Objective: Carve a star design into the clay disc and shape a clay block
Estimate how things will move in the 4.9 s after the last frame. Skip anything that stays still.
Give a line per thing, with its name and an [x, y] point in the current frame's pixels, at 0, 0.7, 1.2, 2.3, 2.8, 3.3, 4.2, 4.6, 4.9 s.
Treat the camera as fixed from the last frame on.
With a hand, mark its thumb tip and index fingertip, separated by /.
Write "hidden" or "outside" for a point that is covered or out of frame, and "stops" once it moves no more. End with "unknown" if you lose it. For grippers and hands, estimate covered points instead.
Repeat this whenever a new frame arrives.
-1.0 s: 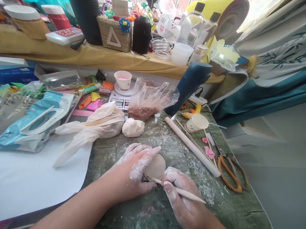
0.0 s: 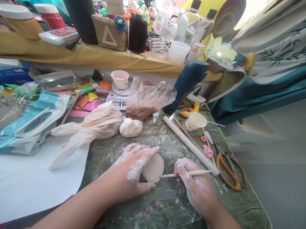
wooden sculpting tool: [185, 174] [194, 153] [192, 151] [192, 151] [192, 151] [199, 157] [203, 168] [206, 163] [205, 162]
round clay disc: [153, 168] [153, 168] [155, 167] [157, 169] [159, 172] [156, 171] [155, 168] stops
left hand: [150, 184]/[160, 150] [147, 181]/[160, 151] [154, 175]/[163, 154] [156, 173]/[162, 152] [153, 178]/[165, 155] [150, 183]/[164, 157] [153, 180]/[159, 149] [145, 149]/[136, 159] [141, 143]/[130, 153]
right hand: [178, 167]/[177, 179] [193, 143]/[191, 154] [193, 140]/[187, 150] [191, 140]/[185, 150] [191, 141]/[185, 151] [194, 149]/[187, 158] [196, 159]/[187, 164] [195, 156]/[189, 157] [197, 154]/[190, 158]

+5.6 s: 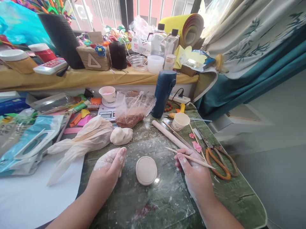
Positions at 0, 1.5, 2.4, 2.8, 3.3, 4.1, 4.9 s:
wooden sculpting tool: [190, 158] [170, 163] [164, 164] [164, 163] [164, 163] [164, 163] [168, 162]
left hand: [127, 149]/[121, 166] [142, 187]/[146, 150] [144, 188]/[147, 151] [143, 188]/[147, 151] [143, 187]/[148, 152] stops
right hand: [179, 153]/[178, 153] [161, 157]/[160, 166] [157, 159]/[157, 167] [158, 156]/[158, 167] [158, 155]/[158, 166] [157, 156]/[159, 168] [162, 153]/[162, 164]

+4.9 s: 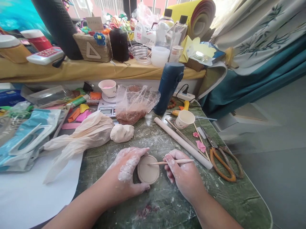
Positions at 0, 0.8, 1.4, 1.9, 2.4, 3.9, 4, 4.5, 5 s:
wooden sculpting tool: [171, 162] [166, 162] [168, 161] [172, 161] [174, 161] [167, 162] [167, 162] [172, 161] [177, 160]
right hand: [165, 152]/[165, 164] [158, 154]/[159, 165] [160, 153]/[162, 166] [164, 152]/[165, 163] [168, 150]/[166, 161] [158, 154]/[161, 164] [158, 153]/[161, 164] [164, 152]/[166, 163] [172, 150]/[170, 160]

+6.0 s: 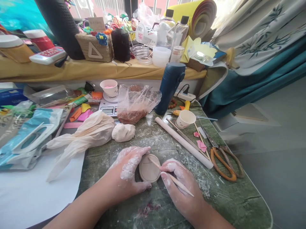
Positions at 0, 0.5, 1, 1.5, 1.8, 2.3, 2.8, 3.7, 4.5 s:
wooden sculpting tool: [171, 177] [169, 182] [170, 183] [170, 180] [171, 182] [173, 182] [171, 181] [172, 188] [175, 189]
right hand: [164, 174]/[160, 174] [162, 179]/[155, 173] [163, 179]/[155, 176] [163, 174]/[156, 173] [164, 175]/[157, 178] [165, 175]/[159, 177] [164, 174]/[158, 178] [165, 181]/[160, 186] [165, 181]/[161, 189]

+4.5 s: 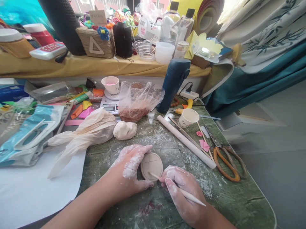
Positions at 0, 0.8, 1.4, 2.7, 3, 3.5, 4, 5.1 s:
wooden sculpting tool: [177, 189] [178, 190] [178, 183] [169, 165] [168, 162] [168, 153] [172, 149] [177, 168]
right hand: [167, 180]/[163, 188] [168, 180]/[165, 192] [169, 173]/[163, 181] [155, 166]/[160, 173] [154, 164]/[158, 171] [156, 154]/[158, 161] [161, 147]/[161, 153] [164, 163]/[167, 170]

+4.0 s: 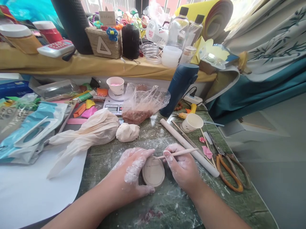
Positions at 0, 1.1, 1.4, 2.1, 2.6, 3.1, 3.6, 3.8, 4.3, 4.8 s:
wooden sculpting tool: [176, 154] [181, 175] [179, 173] [186, 180] [186, 180] [188, 183] [191, 182] [187, 178] [189, 180] [186, 182]
right hand: [164, 151]/[163, 158] [167, 168]/[170, 176] [166, 167]/[168, 173] [171, 171]/[175, 181] [171, 170]/[175, 179] [172, 173]/[177, 185] [174, 171]/[178, 183] [173, 168]/[173, 179] [174, 170]/[178, 183] [171, 175]/[169, 178]

